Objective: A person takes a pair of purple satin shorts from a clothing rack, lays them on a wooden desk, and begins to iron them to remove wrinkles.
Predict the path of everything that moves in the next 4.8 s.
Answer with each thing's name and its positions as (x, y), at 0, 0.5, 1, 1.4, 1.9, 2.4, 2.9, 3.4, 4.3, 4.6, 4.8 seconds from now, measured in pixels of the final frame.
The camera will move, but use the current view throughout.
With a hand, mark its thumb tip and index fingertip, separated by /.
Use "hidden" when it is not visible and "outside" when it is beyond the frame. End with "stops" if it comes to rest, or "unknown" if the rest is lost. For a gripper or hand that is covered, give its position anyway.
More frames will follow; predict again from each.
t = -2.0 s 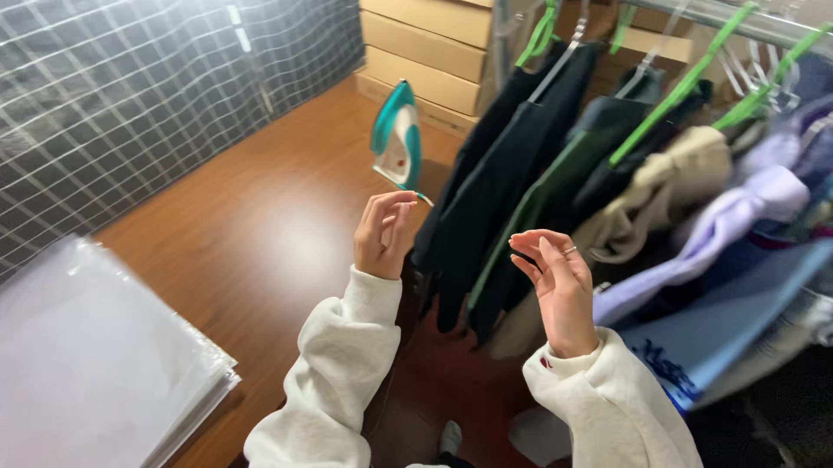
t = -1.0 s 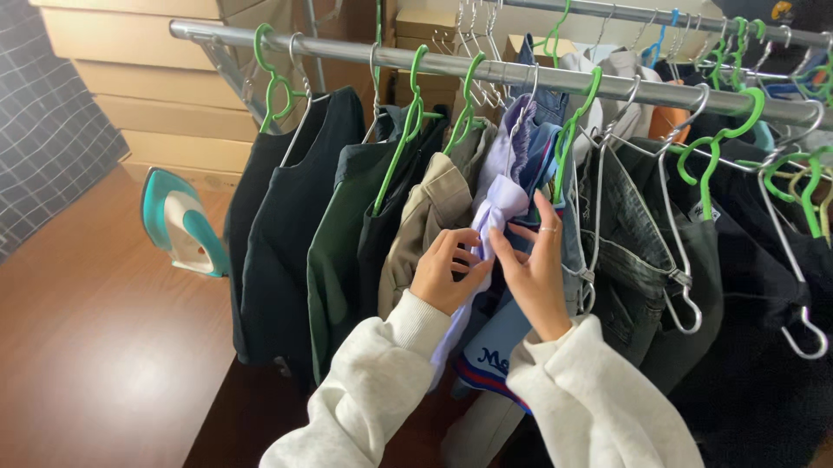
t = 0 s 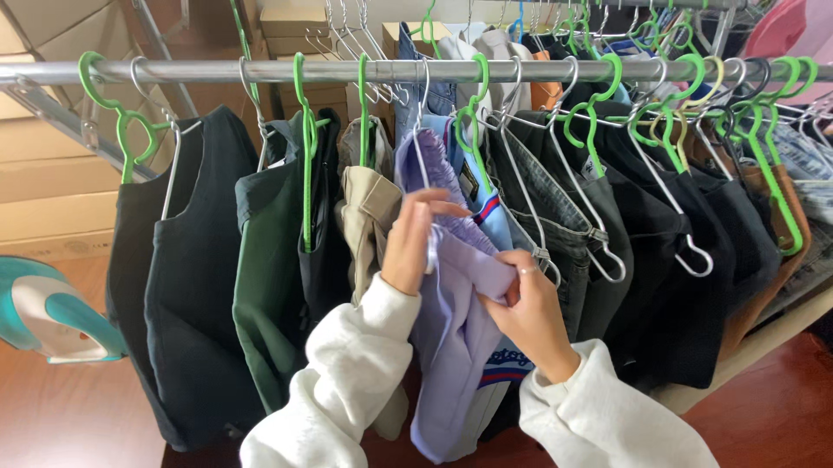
purple satin shorts: (453, 306) (443, 320) (494, 359) (467, 422) outside outside outside outside outside stops
left hand: (419, 203)/(450, 190) (396, 198)/(439, 181) (488, 246)/(496, 261) (455, 384)/(445, 360) outside outside unknown
right hand: (478, 292)/(498, 264) (442, 246)/(449, 219) (525, 312)/(533, 287) (468, 355)/(497, 342) outside outside outside outside outside outside outside

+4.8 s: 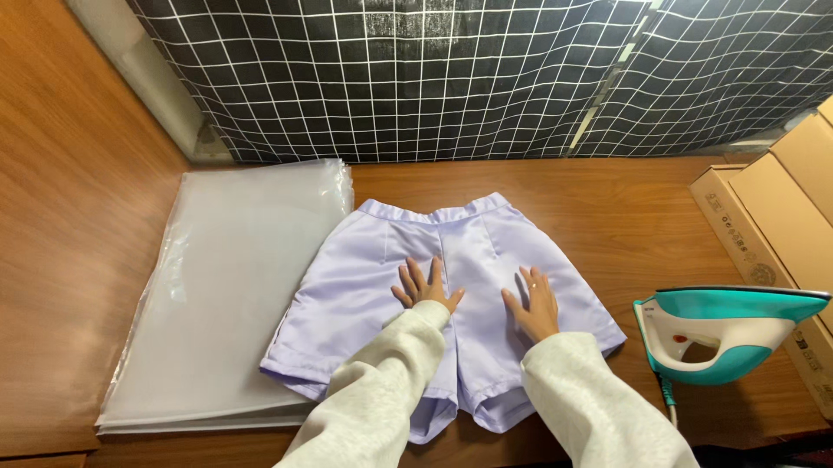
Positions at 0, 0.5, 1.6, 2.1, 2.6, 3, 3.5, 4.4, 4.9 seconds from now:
purple satin shorts: (449, 309) (449, 309) (449, 303) (447, 319) (450, 313) (457, 273) (445, 273) stops
left hand: (463, 290)/(435, 260) (436, 279)/(425, 271) (437, 214)/(430, 220) (433, 238)/(426, 234) (440, 237)/(430, 235) (431, 196)/(425, 197) (430, 199)/(419, 188) (403, 218)/(388, 199) (426, 266)/(406, 245)
right hand: (503, 293)/(521, 269) (455, 273)/(459, 250) (452, 217)/(462, 210) (466, 252)/(476, 242) (460, 217)/(486, 240) (451, 213)/(457, 193) (444, 270)/(453, 245) (512, 224)/(532, 210) (518, 267)/(535, 247)

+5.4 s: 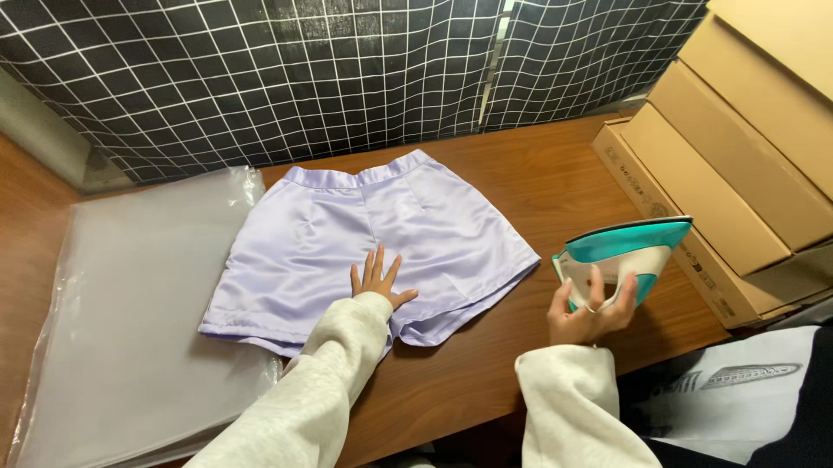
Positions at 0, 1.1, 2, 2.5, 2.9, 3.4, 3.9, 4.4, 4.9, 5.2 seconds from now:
teal and white iron: (618, 263) (472, 283) (477, 284) (427, 321) (483, 315) (463, 309) (511, 314) (530, 319) (430, 282) (426, 263)
left hand: (418, 293)/(399, 259) (399, 263)/(391, 251) (398, 257)/(384, 238) (386, 249)/(379, 235) (395, 258)/(387, 240) (425, 258)/(415, 240) (429, 266)/(410, 240) (426, 265)/(408, 240) (389, 259)/(383, 237) (386, 259)/(379, 235)
right hand: (568, 280)/(594, 267) (462, 248)/(462, 256) (461, 219)/(463, 238) (391, 267)/(400, 282) (461, 257)/(466, 275) (437, 257)/(448, 271) (490, 257)/(499, 271) (524, 254)/(526, 274) (407, 221)/(416, 239) (401, 206)/(409, 228)

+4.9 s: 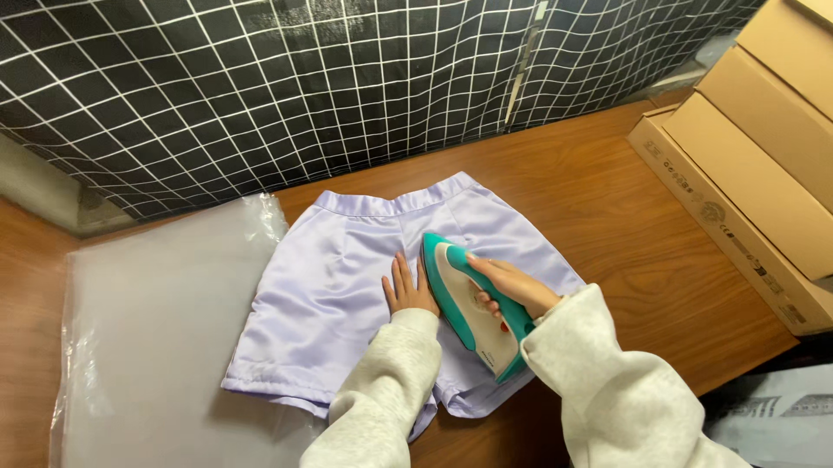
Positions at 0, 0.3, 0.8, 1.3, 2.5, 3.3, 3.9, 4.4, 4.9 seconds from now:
teal and white iron: (471, 306) (462, 281) (504, 282) (524, 286) (529, 297) (494, 332) (549, 321) (479, 323) (559, 314)
left hand: (429, 287)/(419, 263) (426, 287)/(416, 261) (429, 284)/(414, 261) (429, 281)/(414, 260) (420, 268)/(405, 248) (437, 296)/(421, 272) (438, 292)/(420, 267) (428, 266)/(416, 248) (437, 275)/(416, 252)
right hand: (463, 257)/(466, 271) (448, 236)/(455, 257) (498, 227)/(500, 253) (536, 240)/(528, 257) (531, 265)/(540, 243) (490, 307)/(492, 277) (540, 287)/(556, 265) (469, 299)/(472, 268) (561, 281)/(574, 259)

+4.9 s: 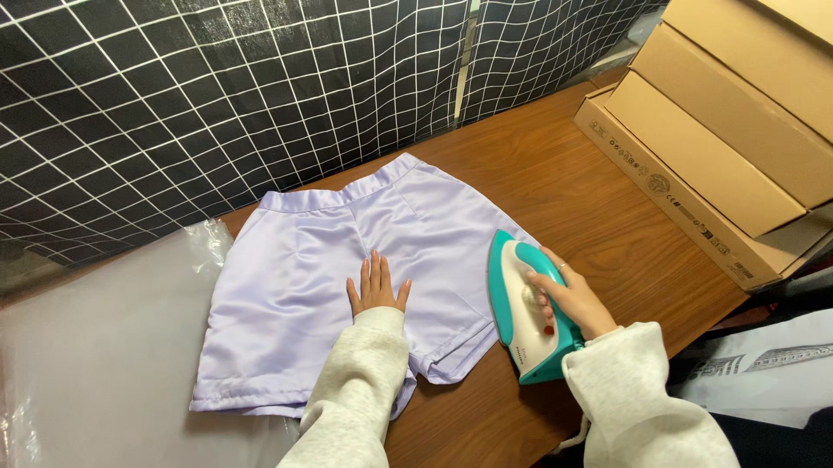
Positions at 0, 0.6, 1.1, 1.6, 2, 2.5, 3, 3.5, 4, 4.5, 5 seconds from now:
teal and white iron: (531, 308) (451, 303) (422, 270) (482, 269) (464, 300) (412, 292) (391, 258) (404, 262) (410, 249) (428, 241) (443, 236)
left hand: (408, 282)/(384, 261) (381, 271)/(378, 266) (384, 278)/(369, 257) (383, 277)/(368, 258) (388, 296)/(373, 277) (364, 261)/(355, 241) (362, 266)/(353, 242) (361, 238)/(356, 224) (363, 240)/(360, 221) stops
right hand: (529, 276)/(539, 251) (439, 277)/(441, 243) (412, 243)/(414, 218) (472, 240)/(481, 217) (448, 270)/(452, 235) (392, 277)/(391, 244) (373, 225)/(381, 201) (377, 231)/(382, 206) (386, 218)/(393, 196) (421, 201)/(428, 188) (430, 198)/(443, 183)

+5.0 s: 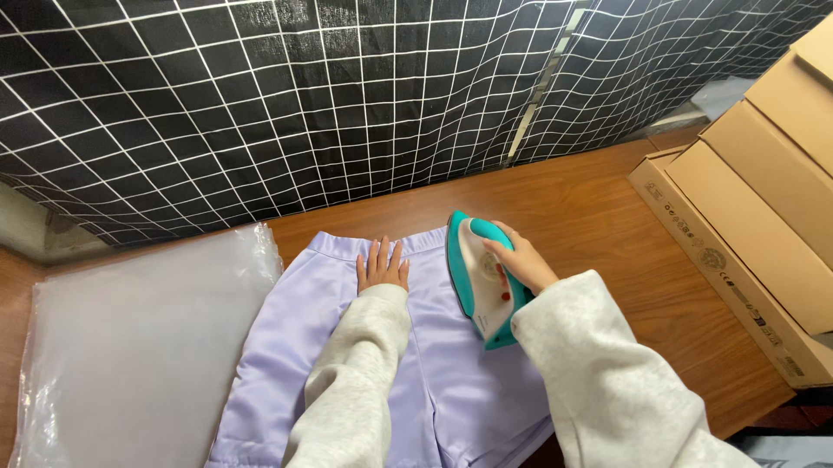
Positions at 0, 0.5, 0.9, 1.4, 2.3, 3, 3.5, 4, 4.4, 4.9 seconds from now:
teal and white iron: (487, 278) (528, 277) (457, 299) (448, 295) (468, 271) (506, 267) (460, 305) (504, 295) (518, 310) (459, 316)
left hand: (407, 263)/(398, 245) (403, 261)/(396, 240) (414, 274)/(394, 252) (419, 276)/(399, 253) (421, 280)/(405, 258) (423, 279)/(408, 254) (412, 273)/(406, 253) (420, 278)/(408, 255) (407, 279)/(400, 260) (404, 274)/(401, 258)
right hand: (482, 238)/(494, 223) (514, 247)/(530, 226) (441, 270)/(442, 240) (438, 270)/(442, 238) (469, 233)/(480, 217) (502, 227)/(516, 215) (460, 281)/(460, 253) (506, 266)/(518, 247) (503, 292)/(514, 264) (456, 293)/(460, 262)

